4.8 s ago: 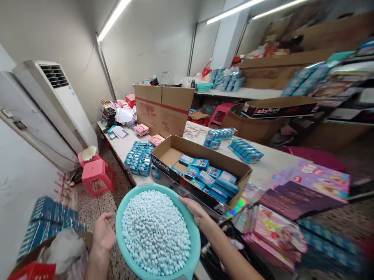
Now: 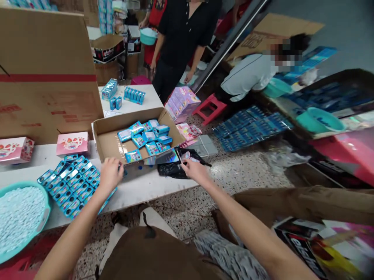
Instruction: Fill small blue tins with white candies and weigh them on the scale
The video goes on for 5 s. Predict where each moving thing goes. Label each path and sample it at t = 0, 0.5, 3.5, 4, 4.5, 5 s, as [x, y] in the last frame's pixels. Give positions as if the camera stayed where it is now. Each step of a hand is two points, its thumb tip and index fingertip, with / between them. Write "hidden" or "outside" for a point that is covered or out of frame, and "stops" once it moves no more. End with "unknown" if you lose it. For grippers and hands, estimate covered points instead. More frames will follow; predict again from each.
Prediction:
teal basket of white candies: [18, 219] [18, 219] [163, 190] stops
small blue tin: [133, 156] hidden [144, 188] [152, 193] [164, 200] [168, 201]
right hand: [181, 165]/[182, 162] [166, 163]/[163, 164] [178, 172]/[179, 178] [162, 183]/[167, 171] [178, 181]/[177, 180] [186, 179]/[186, 183]

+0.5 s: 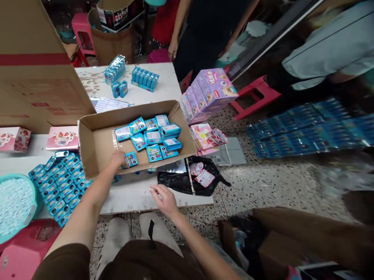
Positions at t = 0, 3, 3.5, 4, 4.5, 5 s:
teal basket of white candies: [14, 205] [153, 204] [149, 208] stops
small blue tin: hidden [125, 207] [129, 222] [135, 245] [146, 237] [158, 232]
right hand: [152, 190]/[149, 188] [173, 191]/[174, 197] [148, 206]/[158, 190] [164, 216]/[164, 212] [174, 218]/[173, 223] [181, 229]/[175, 234]

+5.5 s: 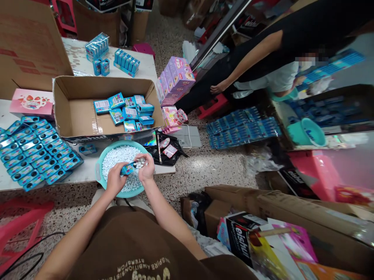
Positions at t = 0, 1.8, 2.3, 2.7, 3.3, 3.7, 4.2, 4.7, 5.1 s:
small blue tin: [129, 169] [113, 168] [124, 175] [130, 174] [129, 173] [129, 173] [128, 180] [113, 183] [121, 180]
left hand: [128, 173]/[128, 164] [117, 174]/[109, 167] [121, 180]/[124, 171] [126, 180]/[129, 170] [130, 178]/[127, 168] [129, 179]/[129, 171] [129, 185]/[127, 177] [117, 187]/[112, 180] [122, 184]/[119, 175]
right hand: [147, 154]/[140, 158] [147, 153]/[142, 158] [141, 151]/[139, 158] [143, 156]/[138, 164] [146, 154]/[139, 168] [148, 155]/[141, 165] [143, 164]/[139, 166] [128, 169]/[130, 173] [141, 157]/[140, 161]

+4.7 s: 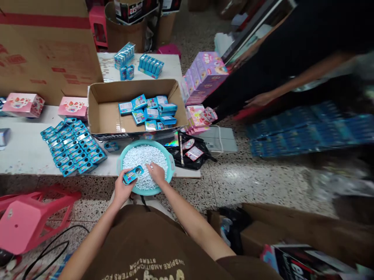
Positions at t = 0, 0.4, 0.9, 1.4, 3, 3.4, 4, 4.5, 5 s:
small blue tin: [133, 174] [137, 173] [143, 173] [147, 169] hidden [133, 166] [105, 174] [103, 166] [101, 163]
left hand: [136, 179]/[132, 171] [141, 177]/[139, 169] [145, 177]/[144, 169] [146, 176]/[144, 167] unknown
right hand: [147, 165]/[150, 169] [161, 153]/[160, 157] [163, 153]/[159, 162] [161, 152]/[156, 161] [166, 144]/[160, 154] [172, 147]/[164, 155] [152, 167]/[154, 174] [154, 166]/[155, 173] [161, 160]/[159, 164]

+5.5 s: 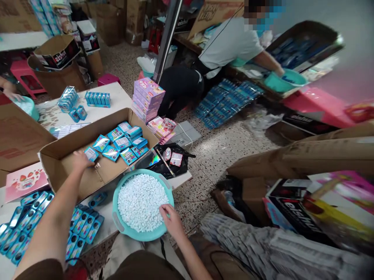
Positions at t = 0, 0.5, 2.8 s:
teal basket of white candies: [143, 204] [145, 211] [145, 211]
small blue tin: [91, 154] [105, 195] [147, 213]
left hand: [98, 160]/[84, 152] [107, 204]/[102, 194] [149, 226]/[145, 212]
right hand: [161, 207]/[160, 210] [138, 187]/[140, 178] unknown

